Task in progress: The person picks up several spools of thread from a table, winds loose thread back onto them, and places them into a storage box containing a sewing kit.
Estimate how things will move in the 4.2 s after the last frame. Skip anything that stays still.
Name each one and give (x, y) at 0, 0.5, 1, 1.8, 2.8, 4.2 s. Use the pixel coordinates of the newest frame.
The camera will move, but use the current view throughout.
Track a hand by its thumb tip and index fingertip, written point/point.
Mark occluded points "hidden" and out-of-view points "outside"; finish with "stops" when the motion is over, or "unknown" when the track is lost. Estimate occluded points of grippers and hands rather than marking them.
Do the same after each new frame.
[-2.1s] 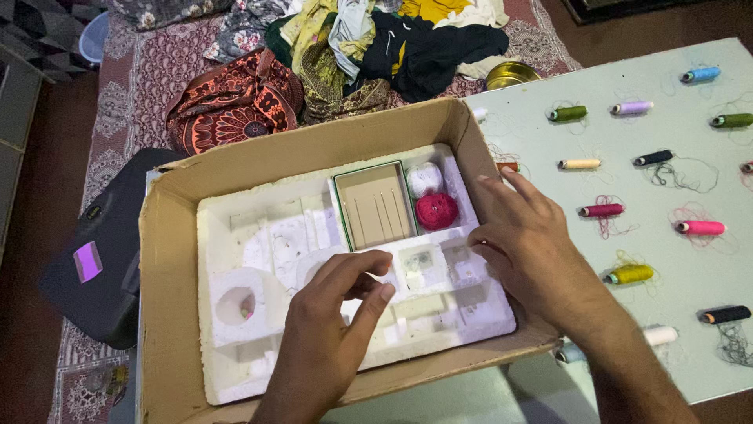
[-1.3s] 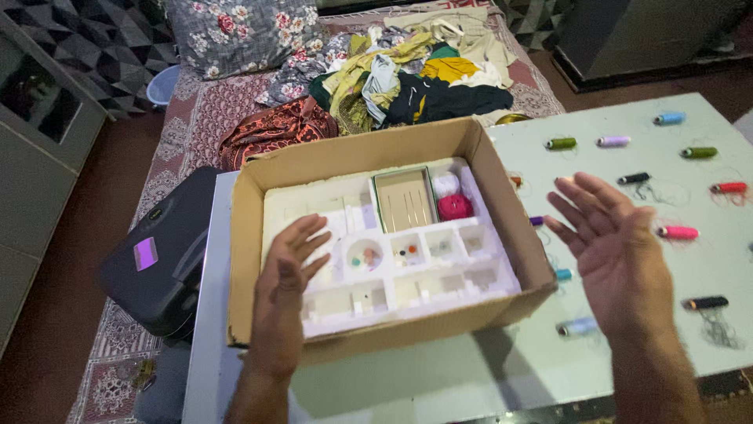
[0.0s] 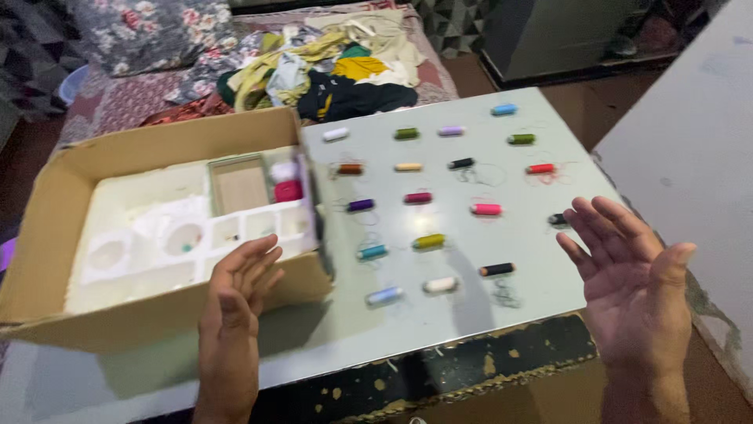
black thread spool: (559, 219) (559, 219) (559, 219) (566, 220) (583, 162) (557, 164)
left hand: (220, 289)/(261, 243) (444, 210)/(449, 200) (546, 208)/(541, 197) (586, 226)/(579, 214) (609, 166)/(603, 151) (587, 170)/(583, 150)
right hand: (702, 245)/(601, 201) outside/(732, 213) (648, 220)/(646, 206) (603, 219)/(595, 211) (670, 133)/(613, 143) (609, 193)/(598, 195)

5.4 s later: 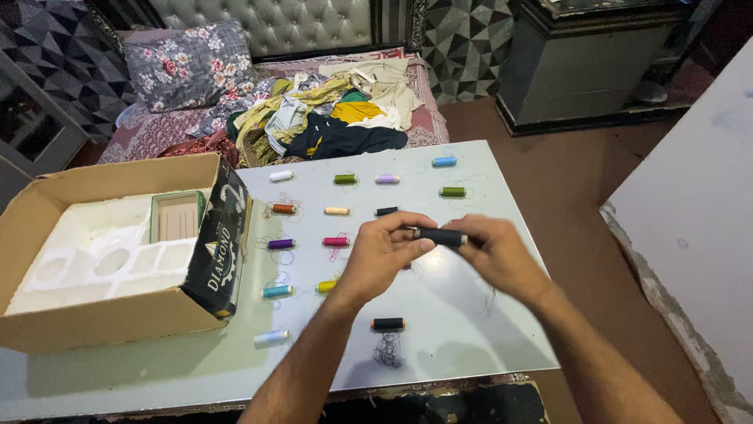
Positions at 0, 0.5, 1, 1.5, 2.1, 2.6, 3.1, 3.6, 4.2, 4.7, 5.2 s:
black thread spool: (440, 237) (438, 246) (422, 232) (428, 229) (428, 231) (437, 254) (403, 214) (389, 217) (335, 224) (295, 217) (320, 244)
left hand: (429, 247)/(433, 226) (428, 257)/(430, 238) (416, 245)/(417, 228) (423, 239)/(421, 223) (422, 242)/(418, 229) (426, 261)/(425, 247) (402, 229)/(407, 202) (384, 230)/(392, 207) (331, 227)/(334, 212) (292, 222)/(293, 207) (324, 235)/(335, 218)
right hand: (450, 244)/(442, 233) (452, 232)/(446, 223) (432, 256)/(431, 247) (439, 260)/(434, 255) (442, 257)/(437, 258) (447, 245)/(446, 253) (458, 235)/(434, 244) (453, 238)/(448, 241) (501, 215)/(494, 217) (498, 218)/(492, 223) (475, 219)/(471, 224)

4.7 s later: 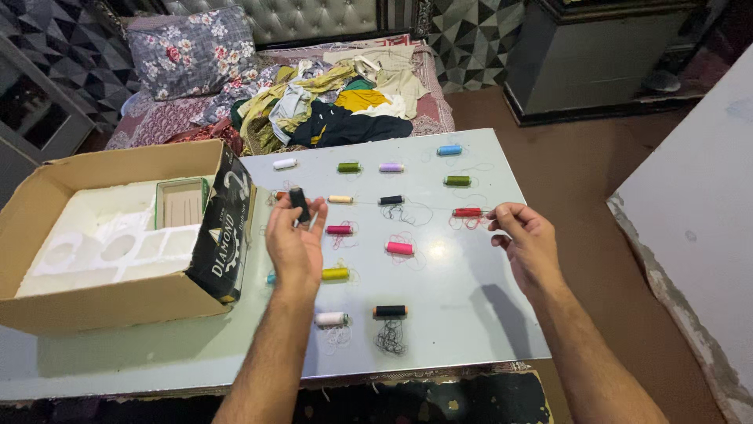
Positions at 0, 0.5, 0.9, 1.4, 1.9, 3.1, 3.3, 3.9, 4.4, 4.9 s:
black thread spool: (299, 205) (324, 232) (424, 241) (378, 224) (334, 223) (330, 225) (379, 233) (466, 264) (438, 251) (434, 249)
left hand: (296, 209)/(297, 195) (328, 223)/(339, 206) (459, 256)/(460, 240) (405, 216)/(412, 227) (355, 209)/(362, 215) (351, 220)/(342, 212) (401, 227)/(400, 213) (499, 278)/(506, 278) (470, 257)/(478, 260) (465, 253)/(466, 256)
right hand: (503, 208)/(496, 213) (480, 209)/(475, 214) (477, 197)/(469, 204) (512, 194)/(501, 217) (537, 192)/(531, 233) (570, 205)/(553, 235) (557, 187)/(543, 220) (579, 172)/(562, 205) (511, 227)/(520, 215) (470, 263)/(472, 250)

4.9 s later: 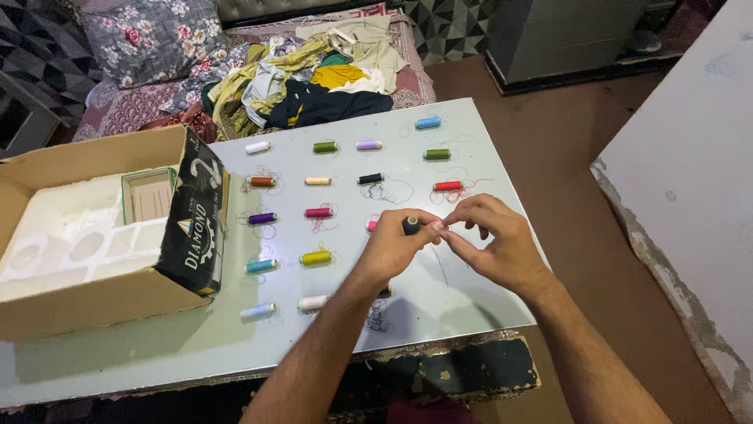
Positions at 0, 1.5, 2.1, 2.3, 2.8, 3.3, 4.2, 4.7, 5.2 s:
black thread spool: (411, 225) (392, 220) (394, 223) (394, 223) (393, 224) stops
left hand: (441, 227)/(443, 230) (431, 221)/(429, 222) (432, 224)/(432, 226) (433, 226)/(433, 227) (431, 226)/(431, 226) (433, 226)/(433, 227) (427, 224)/(429, 227) (420, 222)/(422, 223) (428, 226)/(428, 228)
right hand: (445, 236)/(446, 223) (461, 223)/(456, 214) (454, 231)/(451, 221) (453, 229)/(452, 224) (456, 222)/(455, 223) (453, 228)/(448, 213) (457, 225)/(463, 213) (446, 235)/(447, 228) (486, 229)/(487, 228)

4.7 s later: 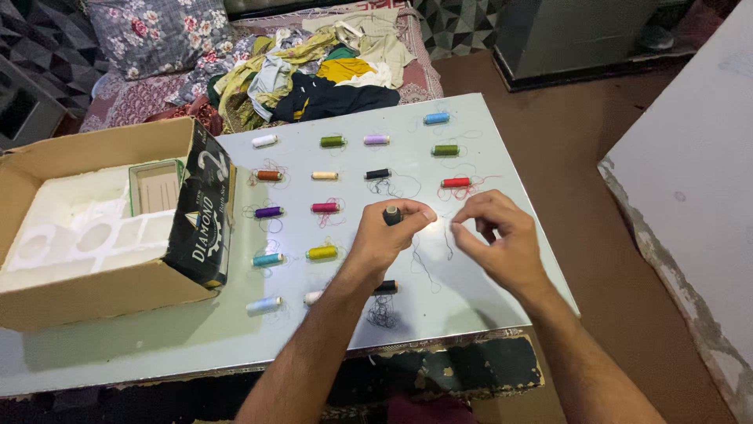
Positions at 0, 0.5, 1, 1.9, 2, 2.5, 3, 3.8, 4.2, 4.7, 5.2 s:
black thread spool: (392, 216) (396, 219) (394, 217) (389, 213) (391, 212) (378, 207) (360, 206) (342, 211) (357, 220) (346, 238) (335, 224)
left hand: (430, 216)/(431, 217) (438, 220)/(437, 223) (439, 220)/(435, 221) (430, 209)/(427, 214) (432, 207)/(432, 210) (420, 201)/(419, 204) (401, 198)/(401, 202) (379, 198)/(381, 203) (395, 207)/(395, 211) (383, 222)/(383, 226) (374, 220)/(377, 222)
right hand: (456, 230)/(457, 223) (498, 224)/(499, 224) (502, 224)/(508, 222) (468, 225)/(473, 214) (467, 226)/(473, 211) (434, 262)/(439, 246) (443, 245)/(445, 240) (461, 231)/(460, 227) (502, 218)/(503, 215) (520, 210)/(522, 210) (408, 254)/(418, 244)

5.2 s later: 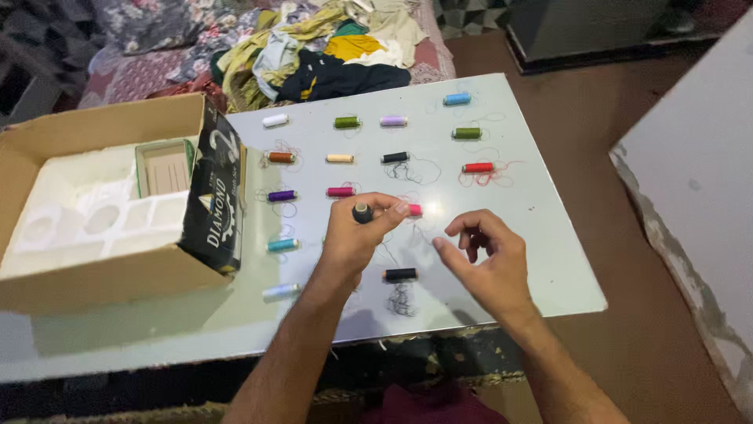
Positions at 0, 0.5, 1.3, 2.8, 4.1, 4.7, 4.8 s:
black thread spool: (362, 213) (343, 210) (375, 207) (416, 234) (415, 232) (414, 233) (412, 227)
left hand: (404, 210)/(405, 212) (384, 213)/(388, 214) (420, 216)/(419, 217) (475, 236)/(477, 232) (463, 239)/(467, 236) (462, 235)/(463, 236) (456, 225)/(457, 227)
right hand: (438, 246)/(449, 235) (391, 247)/(393, 242) (469, 217)/(469, 214) (521, 237)/(519, 227) (499, 244)/(496, 243) (554, 248)/(541, 252) (537, 247)/(528, 251)

